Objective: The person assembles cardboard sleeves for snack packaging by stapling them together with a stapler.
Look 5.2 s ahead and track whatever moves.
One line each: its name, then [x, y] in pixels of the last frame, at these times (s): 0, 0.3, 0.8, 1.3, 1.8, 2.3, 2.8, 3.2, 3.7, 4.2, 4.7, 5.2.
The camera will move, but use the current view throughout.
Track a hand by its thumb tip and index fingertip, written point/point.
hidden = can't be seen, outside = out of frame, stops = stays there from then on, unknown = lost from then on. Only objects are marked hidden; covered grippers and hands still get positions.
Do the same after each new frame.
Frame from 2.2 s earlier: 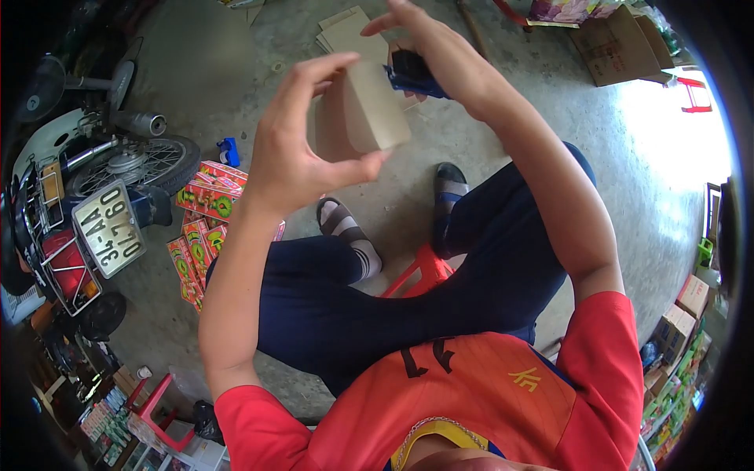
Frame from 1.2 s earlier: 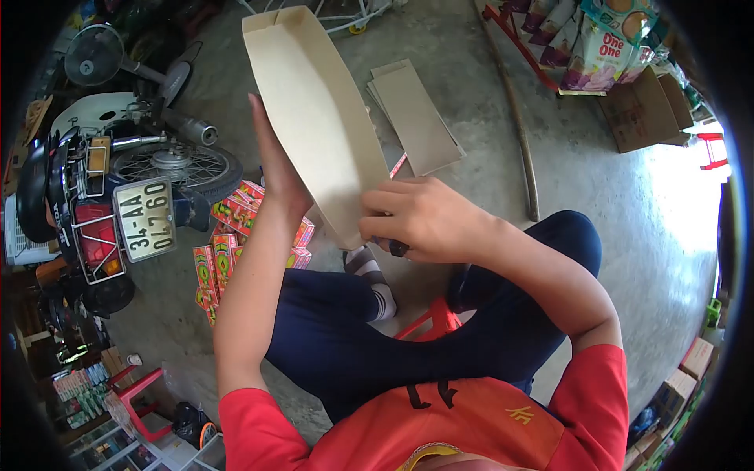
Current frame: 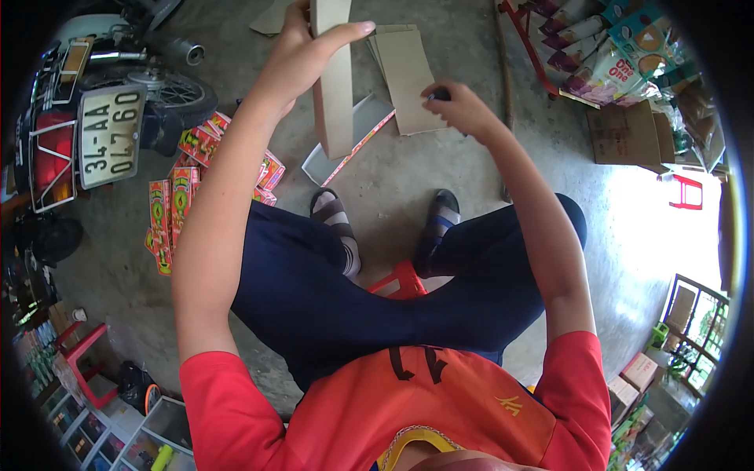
folded brown cardboard tray: [333, 65] [301, 74] [280, 78] [281, 87] [278, 64] [312, 64] [420, 65] [409, 52] [415, 78] [429, 96] [415, 58] [426, 75]
blue stapler: [443, 97] [388, 155] [367, 155] [376, 141] [359, 142] [466, 49] [505, 107] [498, 99] [480, 102] [490, 112] [521, 86] [479, 101]
red printed packaging sleeve: [353, 139] [353, 139] [353, 139] [353, 139] [348, 140] [421, 54] [458, 66] [441, 49] [452, 25] [521, 55] [470, 71] [357, 179]
left hand: [363, 18]/[329, 2] [315, 4]/outside outside [280, 3]/[284, 13] outside/[291, 11] outside outside/[455, 28] outside/[443, 21] outside/[452, 39] [387, 8]/[462, 46] outside/[442, 31] [430, 27]/[434, 37]
right hand: [424, 105]/[426, 99] [363, 142]/[372, 145] [352, 144]/[355, 147] [370, 149]/[372, 134] [359, 144]/[359, 139] [430, 52]/[439, 46] [487, 63]/[481, 63] [486, 56]/[482, 58] [460, 65]/[463, 49] [468, 85]/[458, 76] [495, 73]/[487, 48] [458, 72]/[450, 58]

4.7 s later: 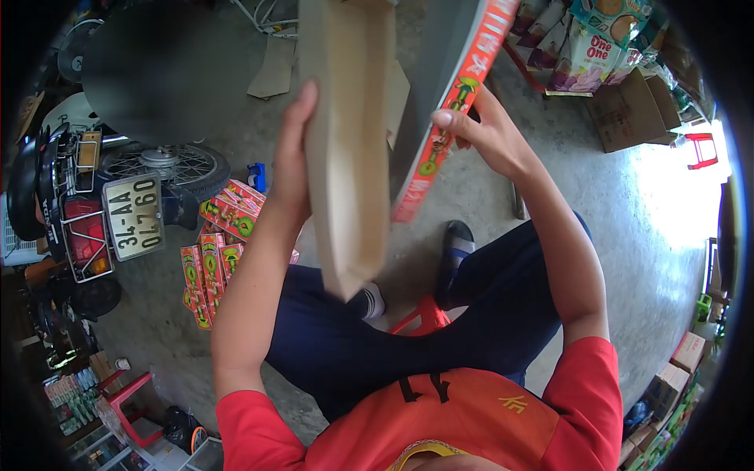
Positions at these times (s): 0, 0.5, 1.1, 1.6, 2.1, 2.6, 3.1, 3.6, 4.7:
folded brown cardboard tray: [350, 135] [375, 139] [281, 166] [278, 155] [351, 143] [378, 135] [352, 135] [326, 129] [363, 88]
blue stapler: [469, 120] [435, 146] [390, 208] [387, 195] [457, 111] [431, 150] [407, 167] [409, 179] [432, 170]
red printed packaging sleeve: [448, 100] [366, 227] [366, 227] [374, 195] [398, 96] [369, 82] [341, 110] [330, 107] [387, 74]
left hand: [310, 85]/[374, 94] [360, 95]/[378, 96] [267, 100]/[273, 96] [252, 102]/[278, 109] [329, 81]/[336, 94] [350, 76]/[350, 93] [309, 75]/[342, 78] [279, 72]/[324, 68] [349, 84]/[359, 83]
right hand: [430, 123]/[432, 88] [398, 131]/[404, 107] [382, 227]/[392, 216] [372, 201]/[375, 195] [436, 115]/[441, 87] [417, 149]/[411, 107] [375, 178]/[378, 112] [361, 180]/[388, 123] [387, 138]/[402, 105]

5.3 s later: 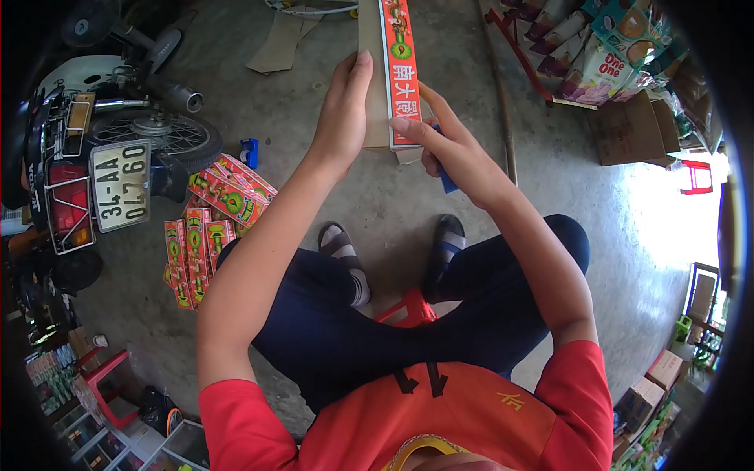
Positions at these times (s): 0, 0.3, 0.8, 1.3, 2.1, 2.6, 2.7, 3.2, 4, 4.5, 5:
folded brown cardboard tray: [373, 65] [372, 66] [375, 75] [402, 54] [406, 50] [334, 81] [333, 83] hidden hidden hidden hidden
blue stapler: [443, 165] [430, 174] [434, 170] [447, 156] [450, 160] [417, 158] [411, 161] [408, 171] [460, 132] [452, 118] [413, 169]
red printed packaging sleeve: [401, 59] [398, 58] [399, 61] [434, 49] [432, 46] [356, 65] [351, 69] [361, 82] [371, 123] [394, 186] [239, 140]
left hand: [360, 54]/[376, 59] [359, 55]/[375, 64] [366, 53]/[367, 61] [403, 90]/[379, 62] [410, 97]/[400, 59] [310, 36]/[351, 37] [313, 40]/[348, 42] [352, 48]/[366, 51] [356, 66]/[365, 78] [387, 72]/[388, 77] [70, 152]/[110, 92]
right hand: [397, 125]/[416, 93] [398, 119]/[394, 108] [405, 110]/[394, 103] [442, 86]/[413, 92] [420, 101]/[423, 77] [378, 163]/[392, 102] [373, 169]/[390, 108] [367, 186]/[392, 101] [414, 113]/[423, 83] [415, 118]/[408, 101] [381, 205]/[377, 167]

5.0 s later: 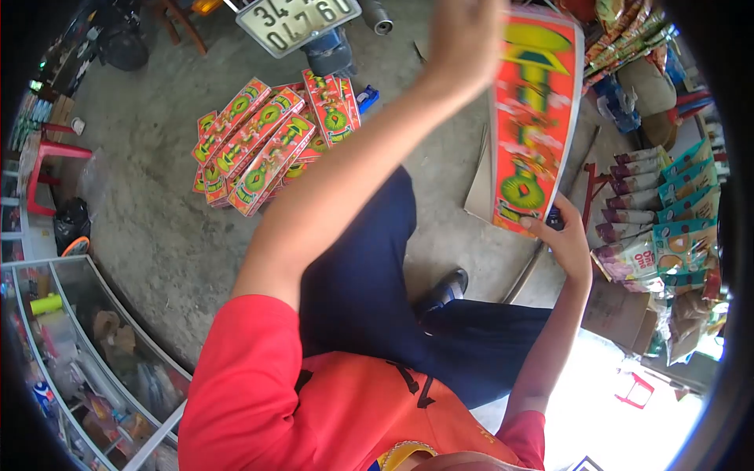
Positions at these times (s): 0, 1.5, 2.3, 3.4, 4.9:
blue stapler: [554, 218] [487, 238] hidden hidden [594, 233]
flat cardboard blank with flaps: [481, 183] [481, 183] [481, 183] [487, 178] [531, 177]
left hand: outside [514, 345]/[551, 336] [506, 160]/[497, 160] [472, 203]/[463, 208] [486, 158]/[475, 170]
right hand: [523, 221]/[528, 199] [481, 206]/[476, 209] [474, 225]/[477, 226] [483, 214]/[500, 223] [621, 207]/[622, 190]

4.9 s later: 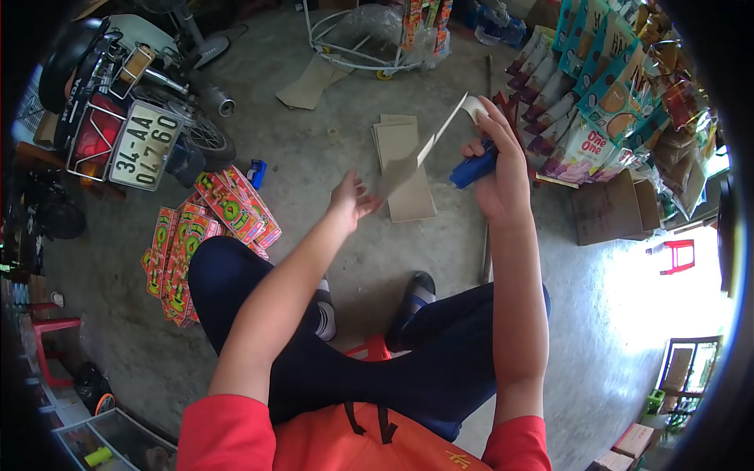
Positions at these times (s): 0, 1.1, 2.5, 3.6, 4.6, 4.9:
blue stapler: [475, 167] [459, 153] [489, 128] [462, 140] [391, 200] [375, 191]
flat cardboard blank with flaps: [422, 151] [365, 113] [388, 146] [373, 147] [333, 82] [322, 78]
left hand: [353, 167]/[358, 182] [337, 93]/[341, 102] [376, 142]/[378, 117] [331, 88]/[346, 97] [303, 90]/[320, 91] [324, 95]/[333, 101]
right hand: [482, 116]/[478, 98] [440, 149]/[444, 99] [457, 112]/[486, 67] [428, 134]/[426, 124] [374, 179]/[355, 134] [375, 178]/[345, 133]

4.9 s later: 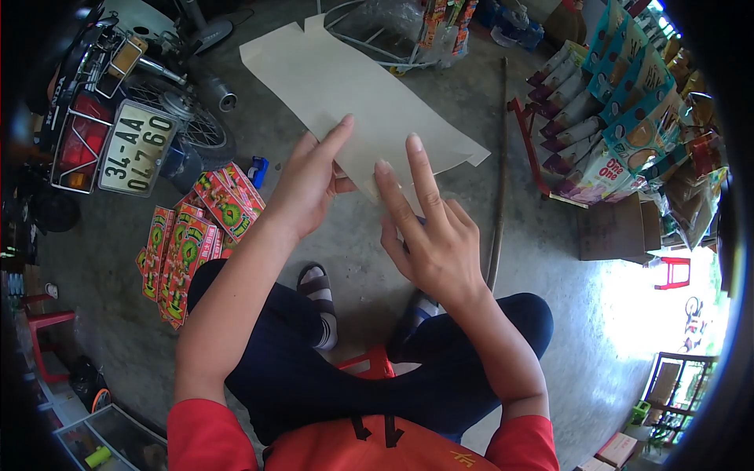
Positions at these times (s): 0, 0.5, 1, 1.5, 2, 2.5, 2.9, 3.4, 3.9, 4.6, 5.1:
blue stapler: [406, 239] [413, 228] [421, 228] [469, 210] [504, 208] [490, 216] [440, 232] [432, 230] [422, 241] [429, 245] [492, 218]
flat cardboard blank with flaps: [359, 106] [385, 121] [390, 124] [388, 105] [402, 137] [405, 144] [378, 117] [375, 106] [390, 117] [386, 120] [388, 104]
left hand: [351, 115]/[359, 120] [370, 131]/[382, 135] [368, 133]/[384, 137] [334, 114]/[362, 126] [352, 144]/[369, 147] [368, 136]/[382, 137] [361, 133]/[379, 128] [368, 129]/[383, 124] [365, 125]/[377, 123] [386, 158]/[395, 145] [388, 163]/[389, 144]
right hand: [404, 217]/[378, 171] [405, 214]/[392, 163] [409, 207]/[411, 147] [453, 180]/[488, 120] [483, 186]/[475, 151] [477, 188]/[480, 138] [425, 197]/[418, 156] [418, 206]/[400, 155] [408, 212]/[382, 174] [400, 226]/[382, 184] [462, 173]/[467, 169]

